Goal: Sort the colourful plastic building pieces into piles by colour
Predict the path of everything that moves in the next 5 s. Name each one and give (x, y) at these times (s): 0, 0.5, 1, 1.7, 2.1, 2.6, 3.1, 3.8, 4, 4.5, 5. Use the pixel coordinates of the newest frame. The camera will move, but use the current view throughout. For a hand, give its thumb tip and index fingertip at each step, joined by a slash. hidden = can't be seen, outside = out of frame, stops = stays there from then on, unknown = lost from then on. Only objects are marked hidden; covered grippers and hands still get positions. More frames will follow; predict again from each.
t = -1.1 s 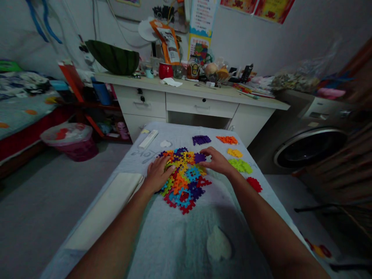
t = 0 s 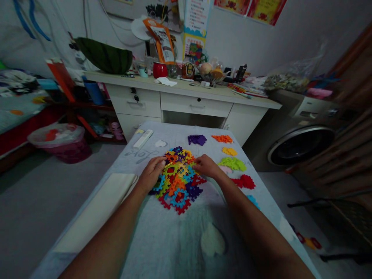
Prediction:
lime green building piece: (192, 165) (196, 168) (230, 157) (243, 164) (240, 164) stops
yellow building piece: hidden hidden (198, 170) (198, 170) (198, 170) (198, 171) (219, 152) (229, 150) (229, 150) (229, 149) (225, 148)
right hand: (193, 167)/(195, 167) (198, 165)/(199, 165) (234, 154)/(235, 155) (252, 164)/(252, 164) (249, 162)/(247, 159) (198, 176)/(196, 168) (219, 155)/(219, 151) (232, 155)/(234, 149) (233, 156)/(233, 149) (234, 153)/(232, 147) (227, 154)/(224, 145)

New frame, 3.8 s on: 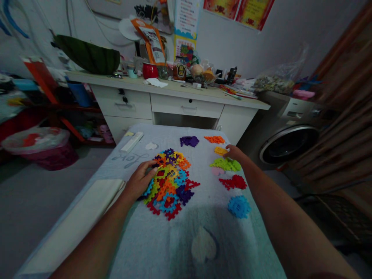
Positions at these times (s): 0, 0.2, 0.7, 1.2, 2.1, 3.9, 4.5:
orange building piece: (184, 164) (184, 164) (184, 164) (184, 164) (185, 164) hidden (216, 138)
right hand: (225, 156)/(226, 149) (225, 157)/(226, 150) (227, 153)/(225, 147) (220, 155)/(217, 145) (186, 169)/(186, 158) unknown

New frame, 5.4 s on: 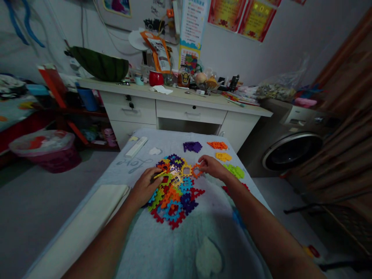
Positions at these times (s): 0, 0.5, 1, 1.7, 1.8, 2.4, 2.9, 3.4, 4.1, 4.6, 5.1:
orange open-frame building piece: (196, 171) (220, 149) (215, 144) (219, 145) (219, 145) (219, 145) (219, 145) (219, 145) hidden hidden hidden
yellow square building piece: (187, 170) (187, 170) (187, 170) (187, 170) (187, 170) (212, 155) (219, 156) (222, 156) stops
purple square building piece: hidden hidden hidden hidden hidden (180, 163) (180, 163) (180, 162) (182, 163) (189, 155) (193, 147)
right hand: (200, 170)/(199, 164) (219, 143)/(220, 143) (217, 140)/(217, 140) (199, 162)/(197, 162) (195, 168)/(193, 167) (215, 155)/(217, 155) (222, 155)/(222, 154) (186, 167)/(182, 157) (188, 165)/(186, 162) (193, 158)/(192, 156) (197, 150)/(196, 145)

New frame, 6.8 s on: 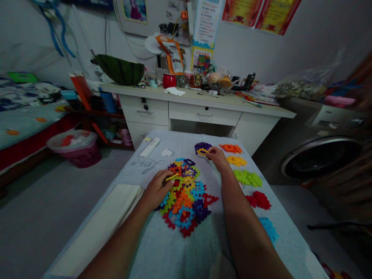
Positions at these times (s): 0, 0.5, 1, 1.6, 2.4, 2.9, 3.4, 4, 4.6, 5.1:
yellow open-frame building piece: (203, 152) (228, 147) (238, 160) (238, 160) (238, 160) (238, 160) (238, 160) (238, 160) hidden hidden
purple open-frame building piece: (189, 163) (189, 163) (189, 163) (189, 163) (194, 150) (196, 147) (202, 147) (202, 147) hidden hidden
light blue building piece: hidden hidden hidden hidden (180, 162) (180, 162) (181, 161) (182, 163) (242, 184) (268, 230)
right hand: (205, 154)/(208, 153) (232, 150)/(230, 147) (249, 159)/(245, 157) (215, 159)/(213, 158) (194, 155)/(196, 151) (197, 149)/(198, 143) (185, 167)/(182, 158) (185, 169)/(182, 161) (244, 191)/(239, 175) (273, 238)/(260, 213)

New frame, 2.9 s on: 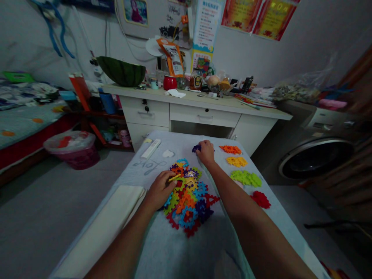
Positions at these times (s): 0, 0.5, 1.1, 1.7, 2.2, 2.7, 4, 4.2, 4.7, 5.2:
light blue building piece: (182, 163) (183, 162) (184, 163) (244, 184) (269, 228) (274, 230) (273, 230) (273, 230) hidden hidden
light blue square building piece: (201, 189) (201, 189) (201, 189) (201, 189) (201, 189) (201, 189) (205, 192) (214, 191) (264, 224) (267, 232)
right hand: (198, 150)/(199, 144) (187, 168)/(184, 159) (187, 169)/(184, 162) (246, 191)/(240, 175) (274, 236)/(260, 212) (280, 235)/(273, 214) (207, 201)/(204, 185) (216, 200)/(213, 185) (270, 233)/(257, 209) (262, 241)/(256, 213)

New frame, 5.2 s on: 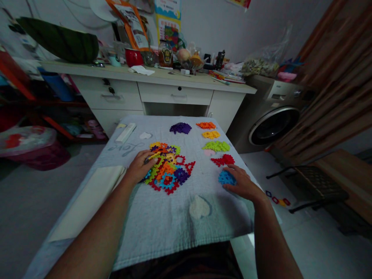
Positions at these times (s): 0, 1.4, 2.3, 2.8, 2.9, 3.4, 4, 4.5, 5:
red triangular building piece: (189, 166) (215, 157) (216, 158) (223, 159) (223, 159) (223, 159) hidden hidden hidden
red square building piece: (180, 160) (180, 160) (180, 160) (180, 160) (180, 160) (190, 161) (219, 155) stops
right hand: (226, 185)/(223, 169) (220, 154)/(216, 156) (218, 160)/(216, 159) (187, 168)/(179, 163) (189, 169)/(180, 161) (191, 167)/(189, 164) (219, 157)/(222, 155) (219, 157)/(222, 157) (218, 157)/(219, 156)

